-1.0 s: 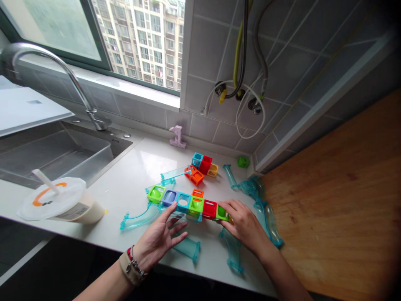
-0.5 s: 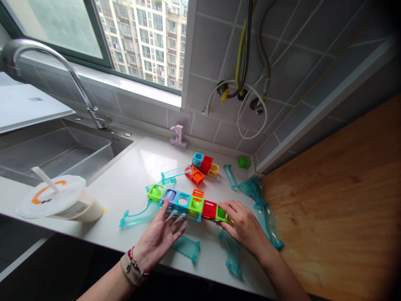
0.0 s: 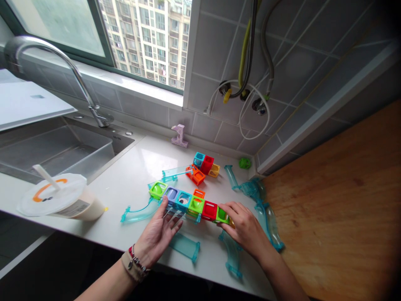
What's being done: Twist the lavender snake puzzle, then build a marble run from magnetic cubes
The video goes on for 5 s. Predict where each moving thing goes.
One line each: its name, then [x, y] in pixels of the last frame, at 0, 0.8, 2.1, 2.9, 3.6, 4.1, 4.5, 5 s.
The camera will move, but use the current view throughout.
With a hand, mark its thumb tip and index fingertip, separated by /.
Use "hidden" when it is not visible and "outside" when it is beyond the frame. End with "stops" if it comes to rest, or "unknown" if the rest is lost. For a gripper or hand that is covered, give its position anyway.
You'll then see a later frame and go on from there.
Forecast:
row of red, green and yellow cubes: [222, 215] [221, 216] [266, 170] [213, 228] [211, 225] [212, 227] stops
left hand: [169, 200]/[176, 200] [177, 203]/[177, 199] [178, 200]/[180, 196] [176, 199]/[177, 196] [187, 202]/[178, 193] [176, 209]/[168, 196] [189, 242]/[205, 227] [190, 234]/[205, 223]
right hand: [223, 224]/[218, 207] [222, 225]/[217, 207] [276, 166]/[267, 171] [208, 238]/[211, 218] [204, 236]/[208, 214] [206, 238]/[209, 213] [205, 239]/[208, 214] [207, 239]/[209, 217]

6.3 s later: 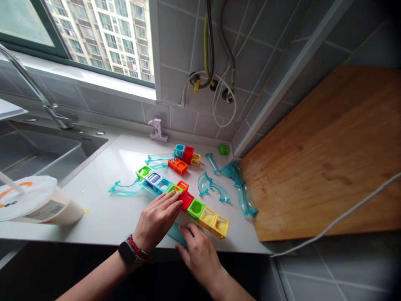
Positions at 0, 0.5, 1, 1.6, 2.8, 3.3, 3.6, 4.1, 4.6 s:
long straight teal track: [177, 234] [206, 259] [224, 198] [218, 205] [201, 195] stops
right hand: [181, 247]/[179, 228] [232, 271]/[221, 255] [241, 199]/[235, 202] [223, 214]/[222, 202] [191, 193]/[187, 191] [191, 192]/[187, 191] [189, 191]/[186, 191] stops

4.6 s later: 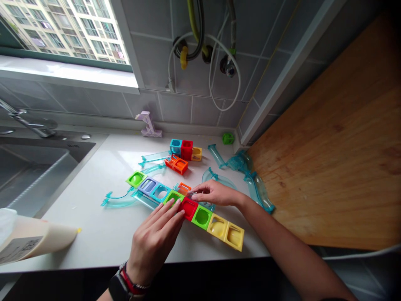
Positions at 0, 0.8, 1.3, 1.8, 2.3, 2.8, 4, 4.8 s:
left hand: [178, 221]/[187, 212] [177, 221]/[184, 215] [179, 211]/[184, 194] [180, 207]/[184, 186] [179, 221]/[186, 185] [175, 221]/[185, 186] [166, 216]/[186, 190] [202, 203]/[205, 190]
right hand: [192, 199]/[188, 199] [192, 200]/[187, 192] [191, 196]/[187, 194] [231, 211]/[228, 198] [209, 259]/[213, 244] [201, 232]/[209, 221] [205, 235]/[214, 218] [205, 235]/[217, 209]

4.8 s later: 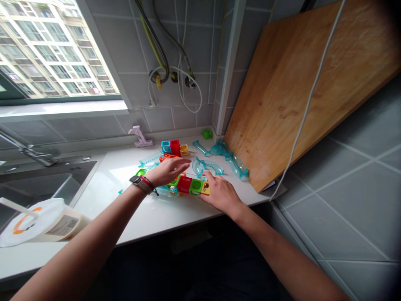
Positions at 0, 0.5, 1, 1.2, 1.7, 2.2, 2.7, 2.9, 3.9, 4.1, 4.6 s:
row of red, green and yellow cubes: [196, 186] [196, 186] [197, 186] [197, 186] [196, 186] [196, 187] [196, 187] [195, 185] [198, 186] [199, 185] [184, 182]
left hand: [190, 169]/[192, 166] [201, 176]/[198, 180] [201, 172]/[197, 179] [198, 170]/[195, 177] [170, 159]/[174, 161] [177, 190]/[182, 166] [180, 198]/[189, 171] [182, 198]/[189, 172] [194, 193]/[203, 174] [194, 193]/[203, 174] [210, 191]/[218, 176]
right hand: [199, 196]/[204, 176] [201, 196]/[203, 176] [201, 195]/[203, 175] [200, 196]/[204, 176] [200, 197]/[204, 176] [200, 198]/[203, 174] [199, 197]/[202, 176] [199, 195]/[200, 175] [217, 200]/[217, 172] [221, 198]/[222, 181] [222, 197]/[221, 183]

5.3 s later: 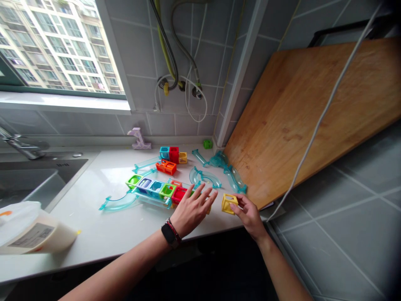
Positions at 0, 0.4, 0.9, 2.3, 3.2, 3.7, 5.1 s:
row of red, green and yellow cubes: [181, 195] [191, 198] stops
left hand: [206, 208]/[218, 193] [206, 210]/[218, 195] [205, 221]/[221, 206] [163, 219]/[162, 204] [166, 217]/[163, 203] [165, 219]/[163, 206] [174, 228]/[167, 239]
right hand: [231, 205]/[230, 198] [229, 207]/[228, 199] [223, 204]/[228, 194] [169, 227]/[169, 209] [171, 223]/[167, 213] [210, 237]/[202, 233] [219, 182]/[218, 176]

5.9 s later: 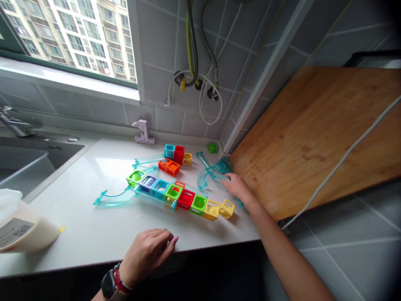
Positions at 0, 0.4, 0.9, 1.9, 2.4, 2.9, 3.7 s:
short straight teal track: [204, 161] [204, 161] [201, 157] [197, 158] [212, 145] [195, 167] [181, 184]
right hand: [224, 181]/[224, 176] [214, 176]/[217, 173] [201, 162]/[204, 159] [198, 165]/[202, 160] [209, 152]/[210, 151] [199, 171]/[202, 171] [189, 188]/[192, 192]

